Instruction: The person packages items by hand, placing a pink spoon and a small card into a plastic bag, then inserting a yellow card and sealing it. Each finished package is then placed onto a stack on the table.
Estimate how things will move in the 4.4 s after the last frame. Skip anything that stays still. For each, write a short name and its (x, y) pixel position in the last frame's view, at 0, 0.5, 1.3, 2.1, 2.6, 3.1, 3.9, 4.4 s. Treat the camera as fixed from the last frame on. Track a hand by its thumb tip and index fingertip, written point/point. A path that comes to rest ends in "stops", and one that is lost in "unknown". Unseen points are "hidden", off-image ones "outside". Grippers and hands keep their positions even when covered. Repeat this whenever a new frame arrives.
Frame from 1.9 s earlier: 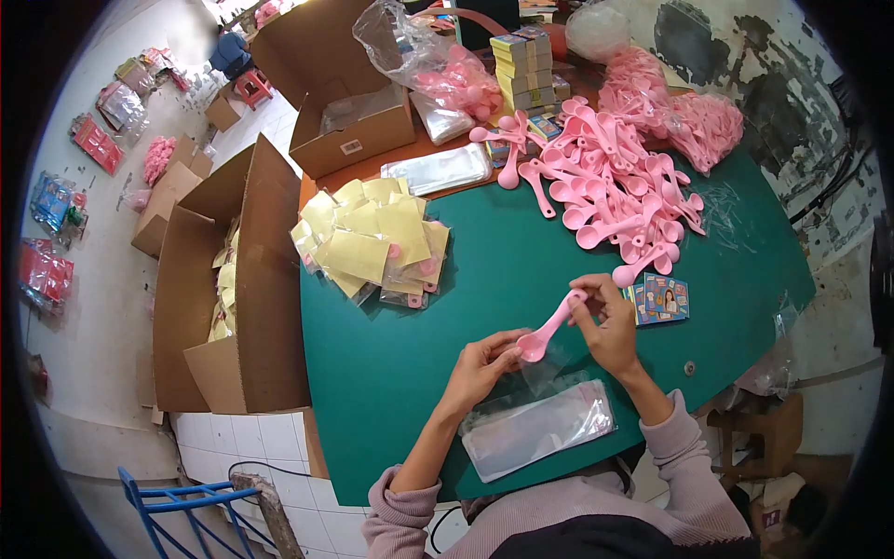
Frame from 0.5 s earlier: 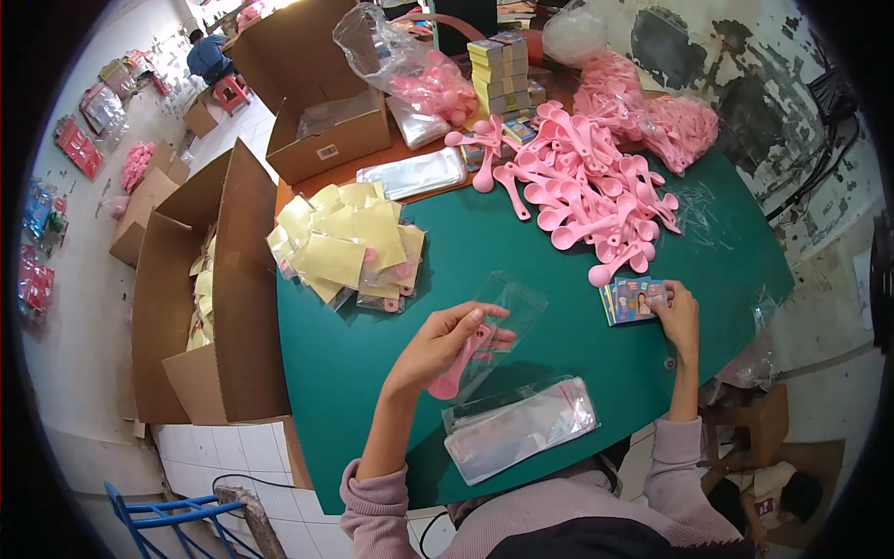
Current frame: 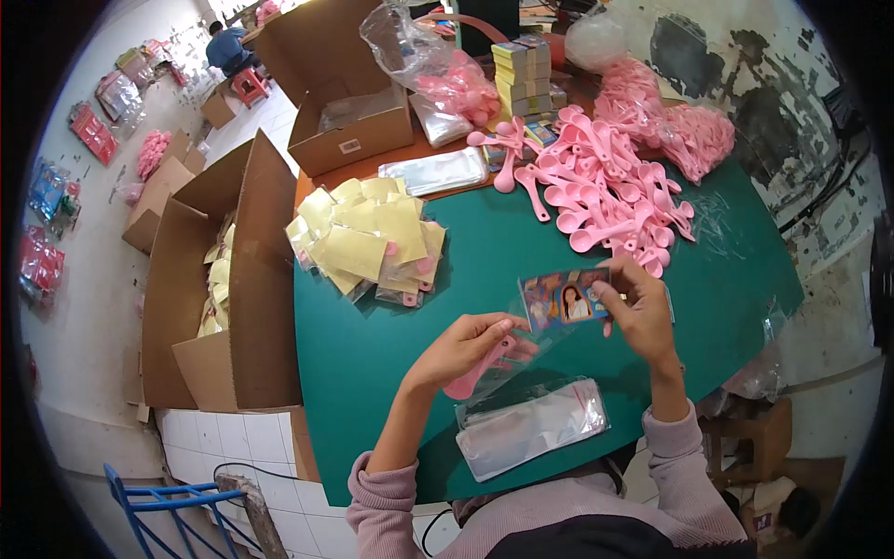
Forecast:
pink plastic spoon: (479, 369) (476, 375) (494, 387) (525, 286) (518, 304) (512, 302) stops
clear plastic bag: (506, 349) (501, 360) (513, 377) (537, 286) (508, 291) (494, 268) (496, 279) (497, 278)
picture card with yellow back: (567, 298) (559, 326) (531, 364) (525, 277) (500, 270) (493, 257) (493, 264) (495, 266)
left hand: (508, 319)/(528, 330) (518, 328)/(530, 345) (536, 350)/(552, 327) (477, 301)/(477, 297) (488, 309)/(496, 299) (480, 325)/(460, 294) (484, 320)/(497, 303) (481, 323)/(497, 315)
right hand: (597, 286)/(593, 278) (586, 312)/(581, 302) (548, 358)/(554, 342) (547, 287)/(554, 277) (512, 270)/(514, 243) (491, 329)/(490, 311) (677, 223)/(676, 224) (516, 324)/(514, 299)

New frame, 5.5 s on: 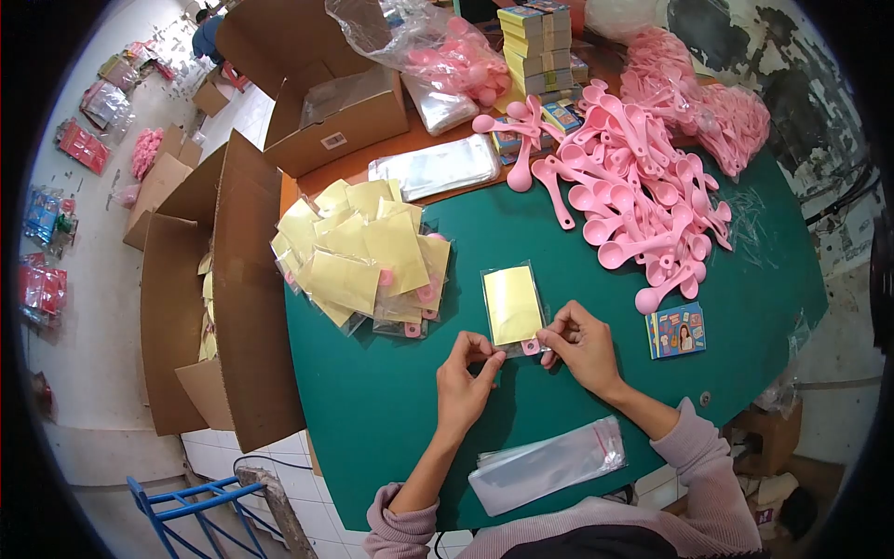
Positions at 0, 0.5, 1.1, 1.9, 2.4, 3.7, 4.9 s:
pink plastic spoon: (529, 345) (459, 321) hidden hidden hidden hidden hidden
clear plastic bag: (513, 309) (433, 280) (373, 256) stops
picture card with yellow back: (513, 305) (432, 277) (369, 254) stops
pink plastic spoon: hidden hidden (646, 302) (582, 388) (533, 429) (519, 441) (533, 403)
clear plastic bag: hidden hidden (552, 471) (526, 422) (549, 430) (537, 439) (546, 395)
picture card with yellow back: (680, 330) (680, 330) (680, 330) (680, 330) (680, 330) (551, 424) (533, 382)
left hand: (500, 354)/(491, 349) (440, 339)/(421, 300) (565, 442)/(557, 428) (534, 403)/(534, 377) (539, 413)/(557, 403) (539, 417)/(550, 398) (504, 406)/(510, 372)
right hand: (542, 334)/(555, 333) (611, 278)/(616, 248) (671, 303)/(672, 290) (601, 365)/(614, 369) (593, 443)/(573, 391) (577, 416)/(580, 400) (567, 391)/(579, 382)

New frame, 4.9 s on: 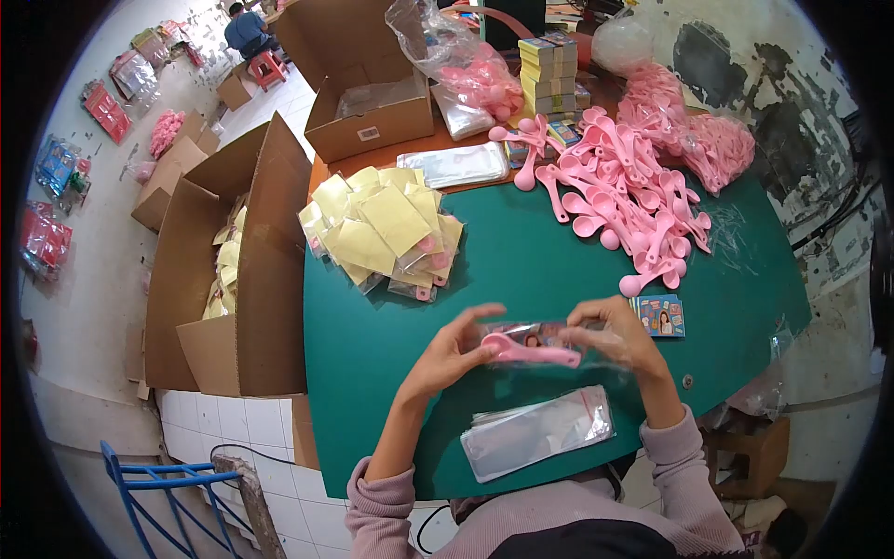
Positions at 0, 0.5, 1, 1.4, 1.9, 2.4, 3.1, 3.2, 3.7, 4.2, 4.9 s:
pink plastic spoon: (531, 352) (534, 281) (533, 295) (531, 303) (527, 306) (541, 311) (541, 308) (540, 309) (469, 256) hidden hidden
clear plastic bag: (542, 345) (521, 264) (519, 271) (524, 283) (521, 282) (527, 279) (518, 271) (518, 272) (444, 210) (414, 298) (414, 298)
picture card with yellow back: (531, 335) (518, 248) (517, 259) (520, 265) (518, 264) (526, 268) (518, 267) (518, 268) (443, 206) (412, 294) (412, 294)
pink plastic spoon: (648, 277) (648, 277) (648, 277) (648, 277) (648, 277) (648, 277) (648, 277) (648, 277) (641, 280) (635, 268) (562, 338)
clear plastic bag: hidden hidden hidden hidden hidden hidden hidden hidden hidden (546, 431) (512, 382)
left hand: (505, 352)/(510, 327) (498, 325)/(511, 319) (498, 316)/(499, 301) (500, 319)/(503, 301) (505, 318)/(514, 314) (518, 330)/(516, 322) (511, 321)/(499, 316) (512, 322)/(500, 318) (435, 281)/(417, 245) (556, 408)/(552, 394) (526, 360)/(523, 343)
right hand: (561, 339)/(571, 336) (519, 341)/(520, 321) (513, 341)/(517, 331) (598, 340)/(601, 330) (630, 277)/(628, 236) (552, 321)/(550, 307) (548, 299)/(555, 298) (547, 301)/(554, 298) (635, 278)/(626, 265) (664, 269)/(662, 261) (599, 312)/(599, 302)

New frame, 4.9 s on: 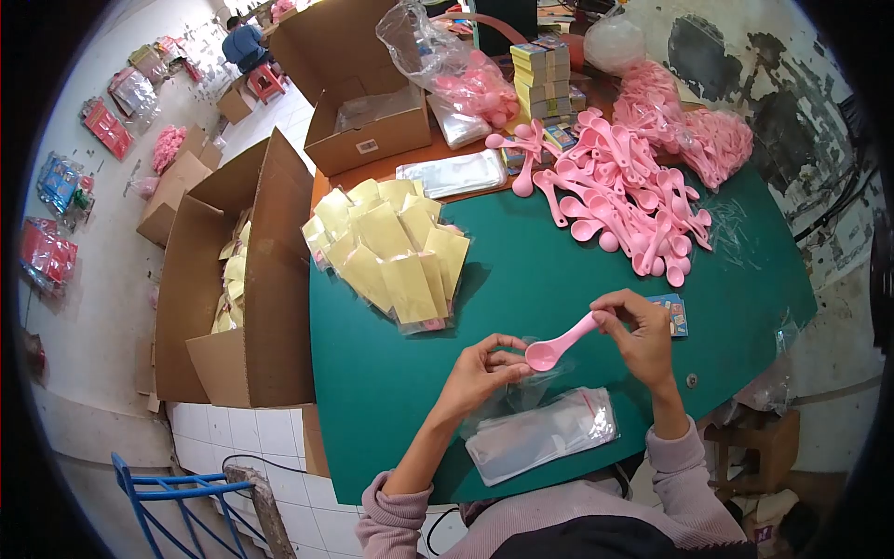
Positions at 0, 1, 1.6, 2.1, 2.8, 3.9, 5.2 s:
pink plastic spoon: (562, 342) (519, 390) (505, 388) (513, 393) (524, 395) hidden (536, 336)
clear plastic bag: (514, 387) (520, 374) (521, 358) (528, 373) (533, 389) (530, 293) (524, 312)
picture card with yellow back: (673, 317) (673, 317) (667, 316) (577, 336) (547, 375) (530, 281) (524, 297)
left hand: (527, 366)/(524, 349) (522, 349)/(539, 358) (504, 336)/(529, 339) (521, 345)/(538, 348) (542, 367)/(531, 319) (514, 345)/(535, 355) (515, 338)/(514, 355)
right hand: (596, 316)/(596, 307) (567, 371)/(544, 348) (685, 304)/(692, 297) (604, 316)/(608, 306) (551, 369)/(556, 354) (547, 365)/(537, 337) (558, 389)/(558, 377)

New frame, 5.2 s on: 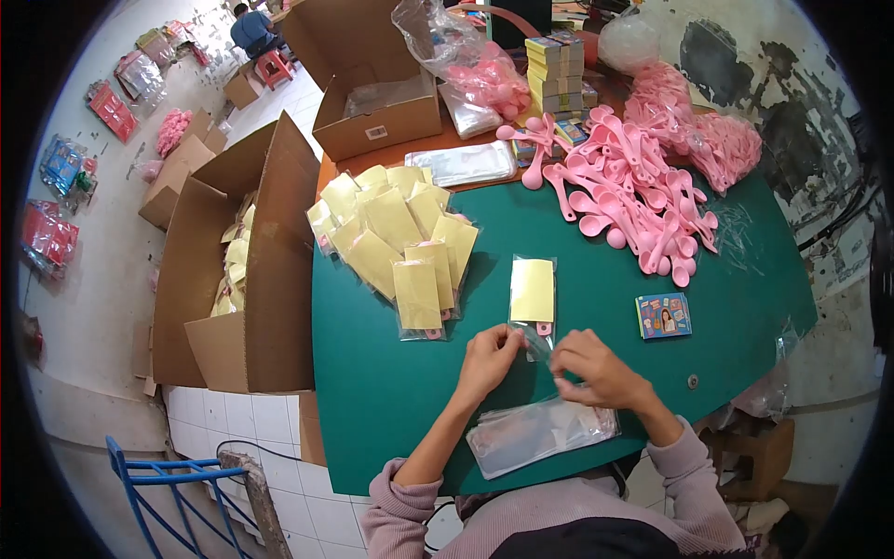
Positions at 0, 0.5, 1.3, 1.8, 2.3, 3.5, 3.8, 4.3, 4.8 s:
clear plastic bag: (418, 300) (418, 300) (418, 300) (418, 300) (418, 300) (379, 224) (417, 268) stops
picture card with yellow back: (416, 295) (416, 295) (416, 295) (416, 295) (416, 295) (377, 221) (414, 263) stops
pink plastic spoon: (543, 328) (546, 329) (556, 337) (551, 338) (557, 337) (474, 239) (455, 218) stops
clear plastic bag: (532, 303) (535, 307) (537, 314) (535, 314) (536, 308) (424, 190) (430, 197) stops
picture card with yellow back: (532, 289) (535, 291) (535, 302) (535, 302) (535, 303) (423, 187) (429, 194) stops
pink plastic spoon: hidden hidden hidden hidden hidden (590, 211) (601, 233) (597, 356) (580, 339)
clear plastic bag: hidden hidden hidden hidden hidden hidden (549, 427) (536, 401) (536, 393)
left hand: (521, 330)/(519, 347) (522, 334)/(528, 351) (532, 359)/(523, 350) (531, 357)/(519, 350) (533, 347)/(520, 343) (457, 247)/(427, 206) (563, 396)/(554, 375) (542, 378)/(541, 368) (535, 354)/(536, 339)
right hand: (563, 383)/(564, 371) (702, 264)/(700, 240) (562, 344)/(564, 340) (562, 351)/(561, 336) (563, 327)/(566, 328) (601, 215)/(600, 205) (607, 249)/(603, 232) (619, 343)/(608, 338) (605, 327)/(622, 300)

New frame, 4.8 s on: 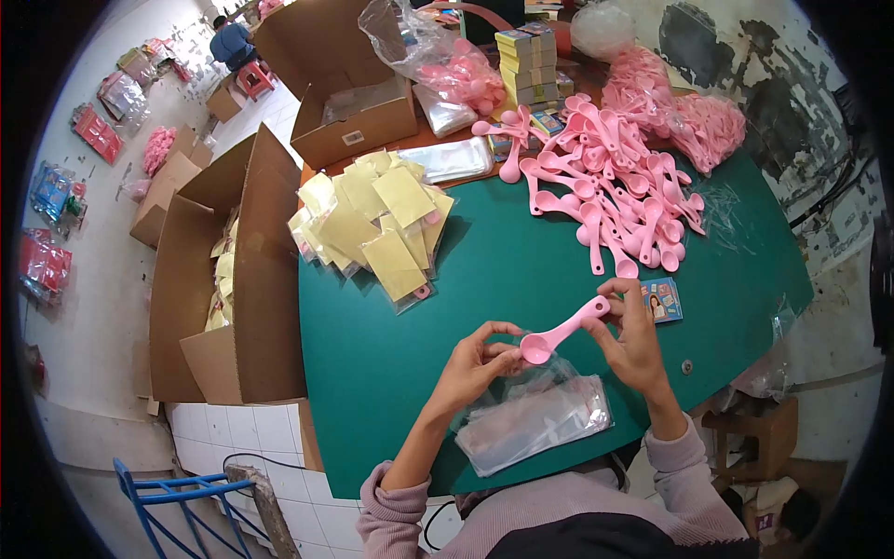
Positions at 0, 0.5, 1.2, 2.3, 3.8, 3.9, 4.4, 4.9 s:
pink plastic spoon: (563, 331) (559, 323) (544, 340) (505, 373) (507, 393) (506, 394) (525, 348) (526, 310)
clear plastic bag: (522, 389) (525, 379) (525, 365) (535, 347) (521, 382) (520, 383) (536, 338) (511, 307)
picture card with yellow back: (661, 299) (661, 299) (661, 299) (657, 299) (532, 372) (531, 373) (528, 332) (506, 280)
left hand: (518, 349)/(519, 334) (521, 351)/(524, 350) (519, 337)/(532, 347) (524, 323)/(546, 328) (537, 359)/(536, 319) (539, 359)/(535, 315) (483, 351)/(489, 325) (494, 305)/(501, 294)
right hand: (587, 318)/(603, 289) (575, 312)/(590, 288) (565, 324)/(577, 298) (674, 291)/(680, 283) (551, 371)/(543, 357) (543, 372)/(535, 355) (553, 335)/(551, 329) (539, 328)/(519, 278)

